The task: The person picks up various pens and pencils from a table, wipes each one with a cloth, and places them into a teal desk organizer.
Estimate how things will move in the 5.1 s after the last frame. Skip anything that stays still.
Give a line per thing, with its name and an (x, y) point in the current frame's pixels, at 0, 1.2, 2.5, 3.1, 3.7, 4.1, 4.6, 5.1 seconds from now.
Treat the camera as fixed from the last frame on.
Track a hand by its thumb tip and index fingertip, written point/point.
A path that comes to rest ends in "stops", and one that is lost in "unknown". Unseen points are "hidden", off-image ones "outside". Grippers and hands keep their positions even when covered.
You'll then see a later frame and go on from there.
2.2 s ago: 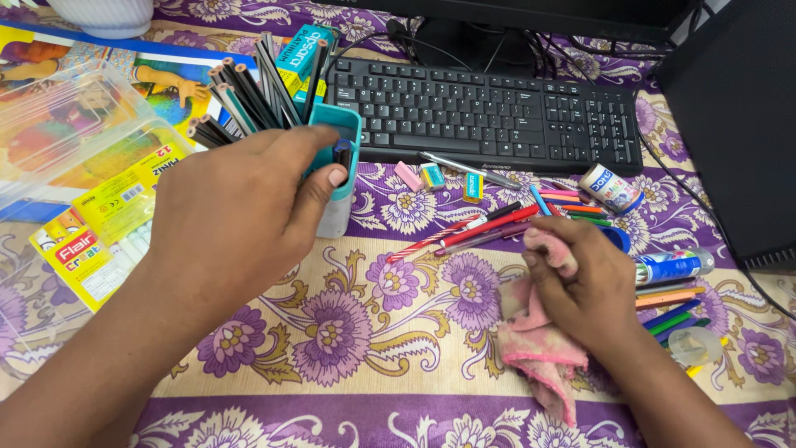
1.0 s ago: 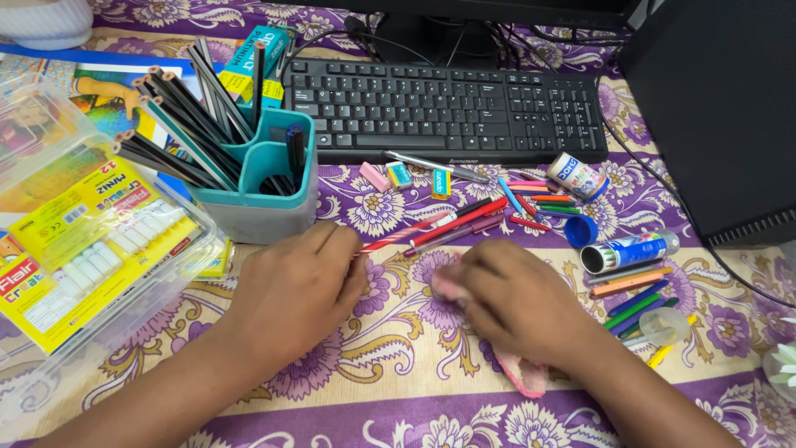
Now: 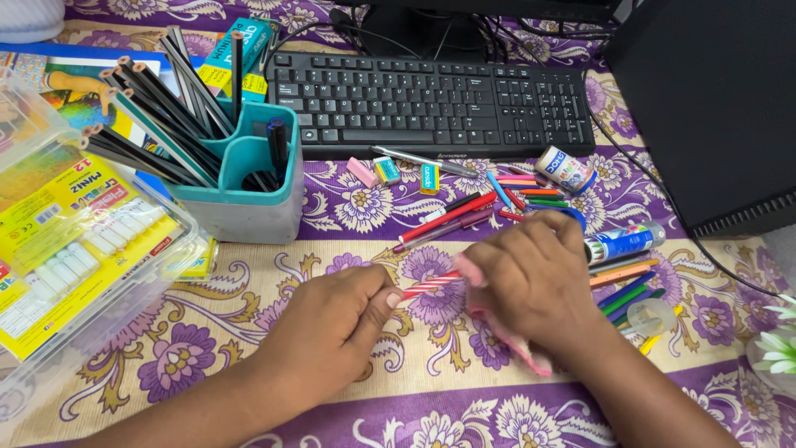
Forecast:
pink cloth: (498, 321) (499, 318) (473, 343) (515, 299) (527, 304) (518, 326) (517, 327) (504, 324)
red and white striped pen: (429, 285) (411, 255) (165, 143) (227, 167) (264, 182) stops
translucent purple pen: (445, 230) (445, 230) (445, 230) (445, 230) (445, 230) (445, 230) (426, 251) (416, 263)
left hand: (397, 294)/(378, 304) (342, 277)/(322, 268) (163, 146)/(158, 136) (270, 172)/(259, 146) (389, 309)/(393, 256) (388, 312)/(392, 252) (383, 309)/(391, 260) (374, 290)/(367, 282)
right hand: (458, 267)/(474, 254) (487, 265)/(486, 245) (464, 284)/(453, 277) (541, 221)/(538, 217) (516, 239)/(519, 196) (479, 258)/(464, 204) (471, 270)/(458, 231) (478, 272)/(460, 233)

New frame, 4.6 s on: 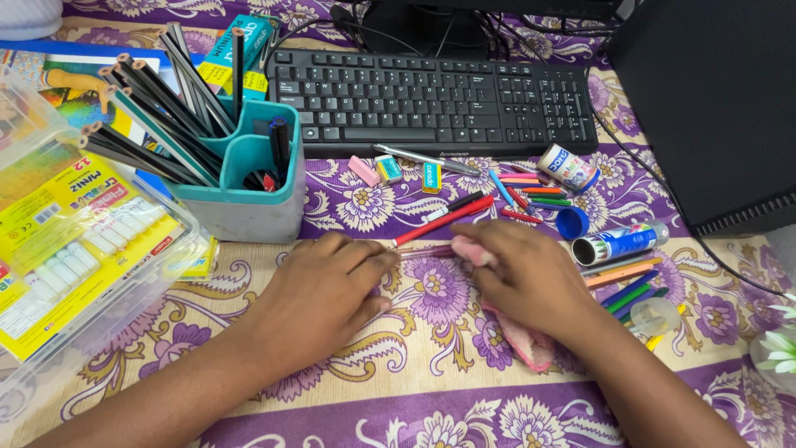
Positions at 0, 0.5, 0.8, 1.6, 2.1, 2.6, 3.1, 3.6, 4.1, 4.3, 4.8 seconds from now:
pink cloth: (520, 326) (507, 323) (513, 332) (438, 364) (479, 360) (442, 383) (439, 409) (457, 378) (480, 342) (472, 349) (470, 361)
translucent purple pen: (429, 250) (420, 262) (429, 282) (480, 271) (495, 261) (475, 257) (376, 298) (374, 288) (42, 147) (264, 229) (413, 291)
left hand: (385, 309)/(394, 260) (377, 289)/(369, 282) (391, 288)/(384, 287) (420, 329)/(409, 306) (434, 343)/(431, 349) (427, 356)/(406, 344) (402, 290)/(388, 292) (401, 293)/(401, 287) (116, 141)/outside (293, 241)/(252, 191) (381, 306)/(382, 287)
right hand: (474, 269)/(460, 231) (481, 271)/(463, 232) (473, 298)/(468, 261) (467, 294)/(438, 281) (507, 269)/(485, 277) (439, 310)/(428, 318) (420, 354)/(423, 305) (448, 320)/(437, 287) (458, 278)/(462, 259) (454, 287)/(450, 251) (468, 303)/(467, 298)

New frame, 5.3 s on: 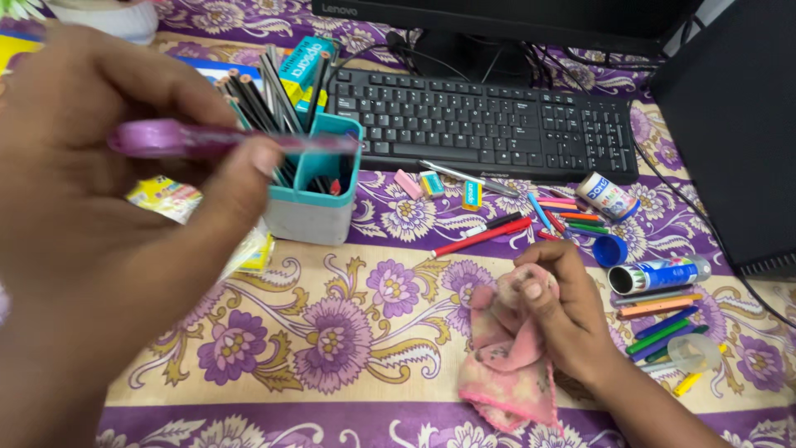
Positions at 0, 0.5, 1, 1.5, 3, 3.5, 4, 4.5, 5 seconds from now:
pink cloth: (507, 355) (520, 349) (537, 333) (522, 351) (527, 304) (525, 333) (488, 360) (498, 376) (498, 357)
translucent purple pen: (230, 141) (319, 161) (341, 179) stops
red pen: (481, 236) (481, 236) (481, 236) (483, 240) (525, 235) (544, 278) (533, 276) (455, 281) (420, 254)
left hand: (272, 154)/(226, 121) (334, 176)/(317, 160) (423, 313)/(428, 286) (440, 267)/(427, 256) (444, 282)/(441, 276) (475, 328)/(462, 323) (488, 347)/(464, 311) (456, 271)/(454, 266) (410, 219)/(382, 227)
right hand: (529, 281)/(520, 266) (528, 276)/(533, 252) (543, 261)/(551, 239) (513, 319)/(506, 282) (577, 250)/(556, 230) (593, 261)/(557, 242) (502, 308)/(487, 295) (480, 319)/(472, 318) (485, 313)/(491, 285)

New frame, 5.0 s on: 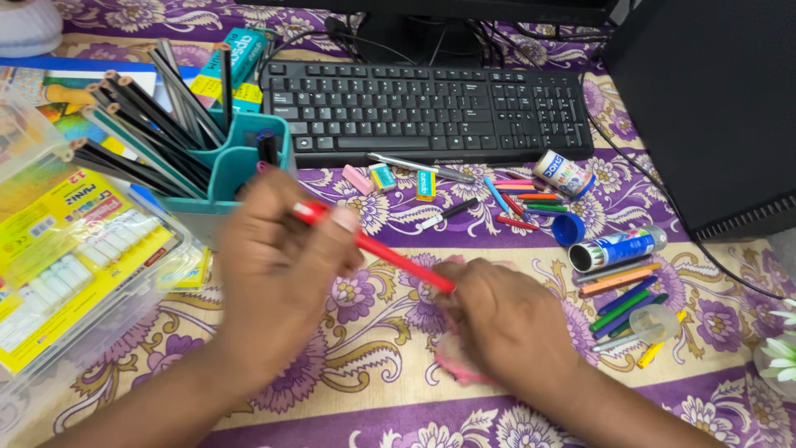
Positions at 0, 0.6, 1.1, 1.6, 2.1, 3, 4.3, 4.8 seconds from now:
pink cloth: (458, 348) (470, 337) (504, 297) (500, 281) (513, 279) (497, 315) (518, 277) (483, 336)
red pen: (373, 248) (184, 143) (218, 150) (210, 178) stops
silver-grey pen: (422, 168) (422, 168) (422, 168) (422, 168) (422, 168) (450, 163) (460, 249) (492, 269)
left hand: (345, 215)/(316, 225) (173, 135)/(134, 121) (251, 154)/(223, 104) (400, 296)/(393, 285) (403, 260)/(406, 253) (424, 188)/(416, 182) (422, 281)/(421, 277) (455, 321)/(453, 322)
right hand: (443, 304)/(447, 275) (452, 278)/(450, 262) (537, 235)/(544, 210) (458, 338)/(427, 294) (447, 339)/(434, 317) (490, 266)/(495, 252) (573, 193)/(526, 191) (514, 250)/(490, 240)

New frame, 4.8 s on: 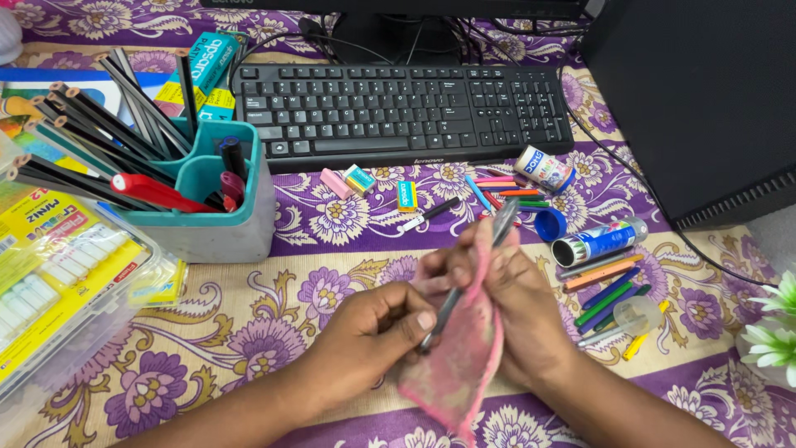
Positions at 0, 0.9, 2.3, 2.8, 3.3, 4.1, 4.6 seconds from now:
pink cloth: (460, 342) (446, 378) (433, 376) (411, 336) (415, 346) (425, 312) (450, 333)
silver-grey pen: (470, 271) (400, 268) hidden (201, 192) stops
yellow Flair marker pack: (52, 269) (52, 269) (52, 269) (52, 269) (52, 269) (52, 269) outside
left hand: (434, 326)/(433, 327) (396, 272)/(397, 260) (203, 169)/(191, 131) outside outside (249, 341)/(253, 329) (5, 280)/outside
right hand: (488, 253)/(465, 243) (428, 307)/(415, 290) (415, 329)/(414, 300) (419, 330)/(418, 304) (425, 327)/(415, 300) (407, 363)/(411, 340) (458, 326)/(452, 314)

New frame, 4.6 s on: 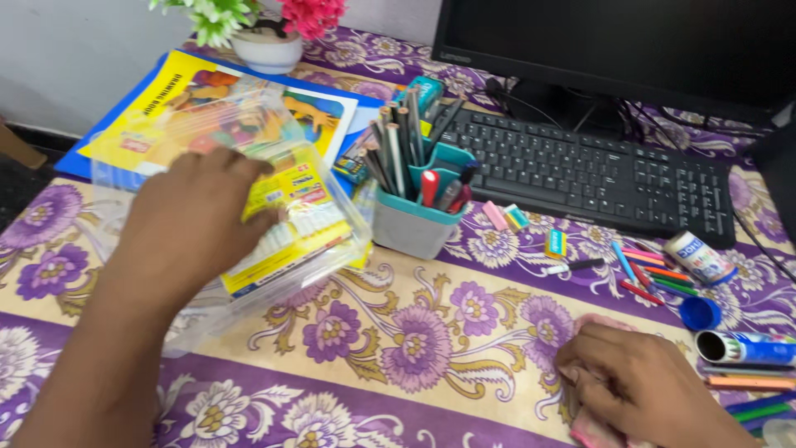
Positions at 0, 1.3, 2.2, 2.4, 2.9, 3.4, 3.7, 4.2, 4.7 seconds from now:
pink cloth: (591, 373) (658, 440) (653, 338) stops
yellow Flair marker pack: (276, 214) (458, 338) (531, 335) (530, 335) (521, 332) (518, 333) (519, 334) (513, 332) (519, 327)
small black marker with white cap: (573, 266) (573, 266) (571, 281) (569, 310) (587, 360) (534, 367) (528, 377) hidden hidden
left hand: (286, 219)/(271, 173) (399, 300)/(394, 268) (499, 396)/(518, 381) (496, 433)/(518, 387) (499, 405)/(515, 350) (491, 402)/(516, 323) (491, 402)/(514, 330) (500, 406)/(517, 328) (493, 393)/(480, 369)
right hand: (577, 379)/(569, 368) (580, 381)/(575, 365) (586, 315)/(573, 275) (577, 317)/(572, 296) (597, 369)/(605, 365) (557, 411)/(566, 405) (553, 423)/(560, 413) (517, 392)/(541, 371) (554, 390)/(566, 371)

